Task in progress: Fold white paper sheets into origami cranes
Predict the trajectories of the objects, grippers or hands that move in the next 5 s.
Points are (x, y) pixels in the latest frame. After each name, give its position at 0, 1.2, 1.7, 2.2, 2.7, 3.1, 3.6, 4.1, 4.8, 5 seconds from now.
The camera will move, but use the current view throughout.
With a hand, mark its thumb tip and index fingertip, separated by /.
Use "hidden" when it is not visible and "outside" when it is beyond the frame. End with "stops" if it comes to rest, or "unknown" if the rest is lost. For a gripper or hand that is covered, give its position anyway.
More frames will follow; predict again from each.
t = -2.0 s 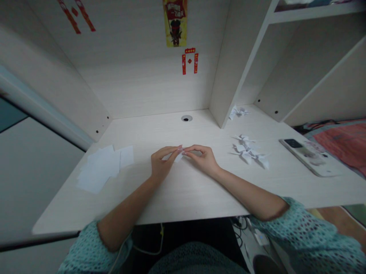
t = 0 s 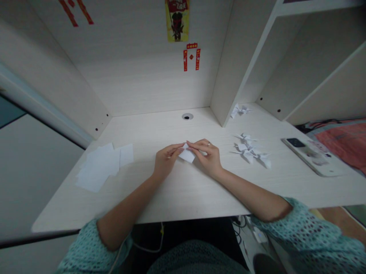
folded white origami paper: (186, 153) (188, 154) (189, 153) (187, 149) (188, 150) (185, 150) (183, 146) (185, 149) stops
left hand: (184, 151)/(185, 146) (186, 152)/(186, 149) (187, 154)/(187, 156) (185, 152)/(185, 155) (185, 152)/(185, 156) (183, 151)/(184, 154) (181, 149)/(181, 153) (185, 152)/(184, 155) (184, 150)/(185, 155) (182, 148)/(183, 152)
right hand: (190, 149)/(186, 144) (190, 149)/(186, 145) (190, 148)/(187, 143) (187, 149)/(191, 154) (189, 150)/(190, 152) (192, 147)/(191, 153) (199, 136)/(191, 141) (189, 148)/(192, 155) stops

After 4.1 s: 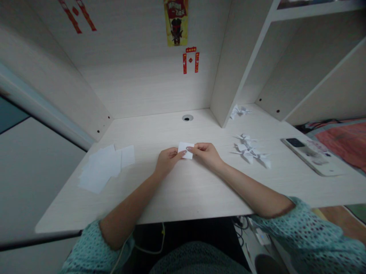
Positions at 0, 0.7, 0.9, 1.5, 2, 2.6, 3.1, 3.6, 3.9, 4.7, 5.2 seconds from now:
left hand: (186, 152)/(185, 156) (185, 151)/(185, 155) (183, 149)/(184, 153) (182, 149)/(182, 152) (182, 150)/(180, 153) (189, 159)/(188, 156) (190, 161)/(184, 164) (189, 159)/(187, 159) (184, 151)/(183, 154) (179, 147)/(182, 147) (178, 145)/(180, 150)
right hand: (189, 148)/(193, 155) (190, 148)/(194, 154) (190, 147)/(193, 152) (190, 148)/(188, 151) (187, 150)/(189, 155) (188, 149)/(192, 154) (187, 151)/(191, 155) (188, 149)/(191, 155) (188, 149)/(192, 155) (184, 156)/(187, 159) (185, 153)/(185, 152)

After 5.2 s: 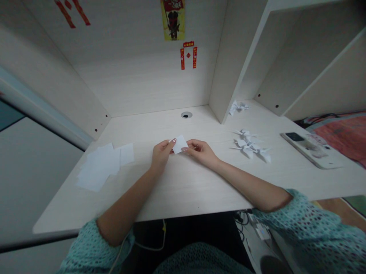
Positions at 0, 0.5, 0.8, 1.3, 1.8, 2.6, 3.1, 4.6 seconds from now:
left hand: (177, 141)/(179, 146) (183, 146)/(178, 137) (179, 143)/(176, 136) (179, 144)/(177, 137) (179, 145)/(177, 137) (182, 146)/(178, 135) (181, 144)/(176, 134) (182, 146)/(179, 139)
right hand: (185, 148)/(185, 148) (190, 143)/(193, 135) (186, 150)/(184, 139) (185, 154)/(183, 141) (187, 153)/(183, 141) (187, 147)/(186, 147) (187, 147)/(186, 147) (189, 144)/(188, 143)

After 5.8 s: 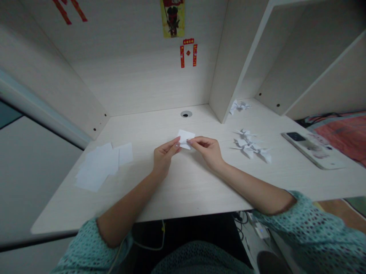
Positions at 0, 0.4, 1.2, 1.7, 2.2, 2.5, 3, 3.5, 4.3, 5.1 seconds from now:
folded white origami paper: (185, 139) (186, 139) (183, 140) (183, 142) (182, 142) (182, 143) (182, 142) (184, 142) (185, 141) (182, 147)
left hand: (179, 145)/(179, 138) (180, 145)/(179, 138) (181, 145)/(178, 137) (182, 146)/(180, 139) (184, 147)/(183, 144) (184, 147)/(183, 144) (184, 146)/(182, 143) (183, 146)/(181, 141) (183, 146)/(183, 142) (181, 145)/(181, 146)
right hand: (190, 143)/(189, 142) (190, 142)/(189, 142) (188, 145)/(188, 142) (188, 144)/(188, 143) (188, 144)/(195, 142) (188, 144)/(202, 142) (189, 143)/(199, 142) (187, 147)/(196, 142) (192, 140)/(198, 140) (186, 147)/(187, 136)

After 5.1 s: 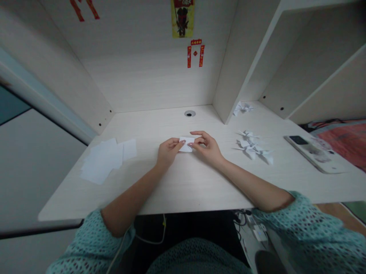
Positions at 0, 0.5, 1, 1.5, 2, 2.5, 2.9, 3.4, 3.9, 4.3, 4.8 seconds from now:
folded white origami paper: (186, 145) (187, 144) (187, 141) stops
left hand: (186, 142)/(185, 144) (186, 142)/(184, 148) (182, 140)/(180, 133) (186, 146)/(186, 135) (187, 147)/(184, 135) stops

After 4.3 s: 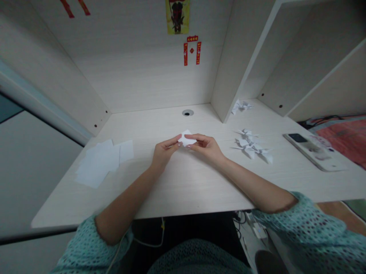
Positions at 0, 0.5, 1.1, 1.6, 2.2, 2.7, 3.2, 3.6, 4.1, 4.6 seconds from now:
left hand: (182, 144)/(181, 135) (182, 143)/(180, 136) (182, 144)/(181, 141) (180, 142)/(180, 140) (180, 142)/(179, 141) (181, 141)/(179, 140) (181, 142)/(172, 143) (185, 145)/(172, 139) (185, 145)/(177, 138) (184, 144)/(180, 137)
right hand: (188, 148)/(185, 137) (187, 148)/(184, 137) (188, 146)/(186, 140) (190, 144)/(189, 140) (189, 144)/(189, 139) (190, 144)/(189, 140) (191, 143)/(200, 144) (190, 144)/(201, 144) (190, 146)/(201, 144) (188, 146)/(190, 137)

